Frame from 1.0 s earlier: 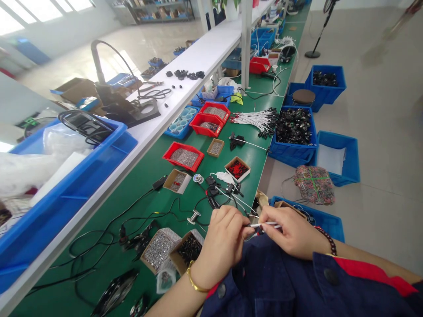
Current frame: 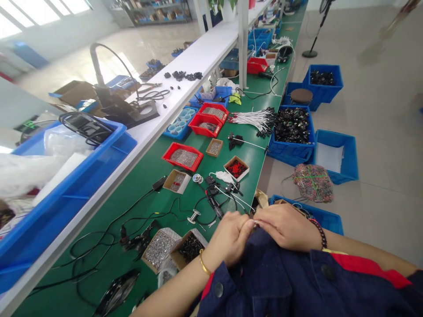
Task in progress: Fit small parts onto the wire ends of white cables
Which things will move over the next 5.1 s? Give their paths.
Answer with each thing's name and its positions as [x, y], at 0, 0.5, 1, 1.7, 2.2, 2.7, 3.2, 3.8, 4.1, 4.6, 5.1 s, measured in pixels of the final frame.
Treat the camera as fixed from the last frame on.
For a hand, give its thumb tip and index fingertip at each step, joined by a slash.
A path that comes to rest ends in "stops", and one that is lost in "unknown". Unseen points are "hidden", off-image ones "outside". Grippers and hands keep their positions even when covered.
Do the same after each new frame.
white cable with colored wire ends: [256, 223] [252, 218] [253, 221] [277, 228] [288, 230] [284, 227] [285, 231] [281, 211] [274, 208] [266, 219] [265, 217]
small red sleeve: hidden hidden hidden hidden hidden hidden hidden [242, 178] [247, 196] [233, 216] [234, 217]
left hand: [253, 219]/[245, 240] [249, 212]/[243, 231] [249, 218]/[242, 234] [236, 176]/[233, 174] [236, 175]/[233, 172] [237, 175]/[234, 172] [239, 172]/[235, 171] [243, 179]/[243, 179] [245, 201]/[243, 199] [234, 219]/[231, 216] [234, 220]/[234, 218]
right hand: [257, 223]/[259, 230] [255, 218]/[258, 225] [254, 220]/[259, 226] [277, 224]/[279, 235] [288, 227]/[288, 240] [284, 225]/[286, 237] [286, 229]/[287, 241] [283, 210]/[277, 218] [281, 209]/[274, 218] [270, 221]/[267, 230] [266, 218]/[265, 226]

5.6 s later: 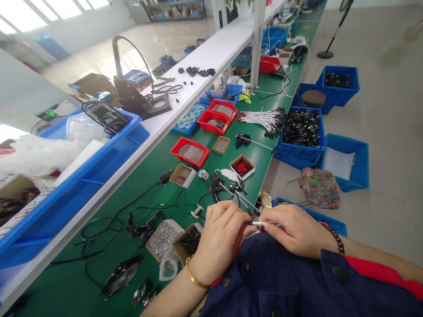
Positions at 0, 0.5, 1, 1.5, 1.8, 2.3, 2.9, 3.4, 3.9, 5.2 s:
white cable with colored wire ends: [260, 224] [258, 229] [258, 233] [265, 228] [306, 230] [328, 273] outside outside outside outside
left hand: [255, 227]/[250, 224] [255, 229]/[251, 236] [254, 221]/[247, 248] [232, 226]/[227, 235] [203, 223]/[207, 227] [243, 231]/[242, 233] [289, 235]/[274, 233] unknown
right hand: [262, 224]/[262, 231] [261, 230]/[265, 239] [260, 235]/[263, 240] [270, 222]/[276, 232] [300, 207]/[296, 212] [329, 247]/[321, 239] outside outside outside outside

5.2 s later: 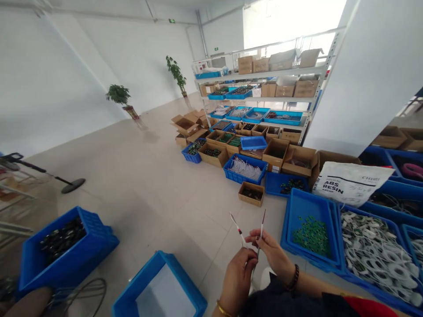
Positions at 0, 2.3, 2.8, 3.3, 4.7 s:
white cable with colored wire ends: [252, 247] hidden hidden [228, 141] [230, 124]
white cable with colored wire ends: hidden hidden [252, 168] [239, 131] [218, 141]

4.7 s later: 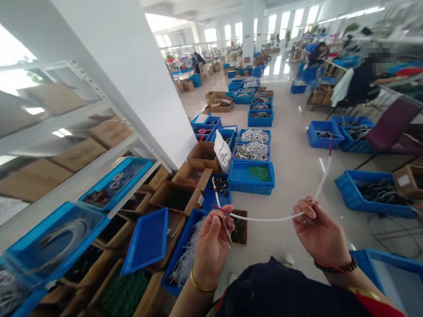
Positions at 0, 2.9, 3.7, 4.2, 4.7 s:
white cable with colored wire ends: [221, 211] [407, 74] outside outside outside
white cable with colored wire ends: [294, 217] hidden outside outside outside
left hand: [217, 218]/[222, 220] [400, 78]/[395, 81] outside outside outside

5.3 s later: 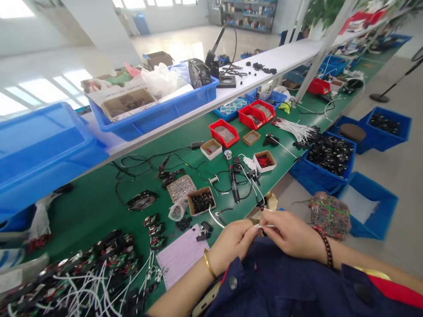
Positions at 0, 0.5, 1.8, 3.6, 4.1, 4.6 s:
white cable with colored wire ends: [215, 218] [223, 195] [290, 218] [235, 157] [240, 158] [256, 178]
white cable with colored wire ends: [259, 226] [265, 218] [287, 228] hidden hidden [307, 222]
left hand: [258, 227]/[252, 245] [264, 210]/[254, 229] [292, 225]/[277, 237] [259, 168]/[256, 165] [259, 162]/[256, 160] [265, 159]/[262, 161]
right hand: [263, 228]/[264, 232] [266, 220]/[265, 225] [290, 232]/[281, 235] unknown

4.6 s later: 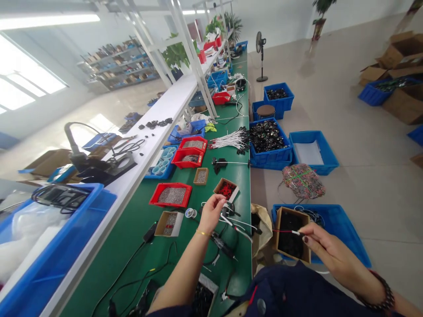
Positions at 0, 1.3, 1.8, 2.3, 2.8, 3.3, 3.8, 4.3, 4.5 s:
white cable with colored wire ends: [231, 224] [259, 301] [259, 294] [274, 289] [283, 293] [285, 295] [285, 289] [290, 284] hidden
white cable with colored wire ends: [297, 233] [277, 238] [274, 237] [272, 251] [279, 264] [283, 270] [282, 265] stops
small red sleeve: [225, 199] [250, 245] [254, 243] [265, 253] [272, 268] [278, 273] [277, 269] stops
left hand: [225, 198]/[225, 200] [249, 249]/[247, 247] [248, 247]/[249, 246] [263, 254]/[262, 259] [270, 269]/[267, 279] [276, 276]/[274, 283] [273, 272]/[272, 279] [272, 273]/[276, 277] [275, 270]/[278, 274]
right hand: [303, 237]/[298, 240] [286, 241]/[280, 241] [285, 240]/[280, 242] [282, 255]/[277, 255] [287, 266]/[283, 266] [290, 270]/[287, 272] stops

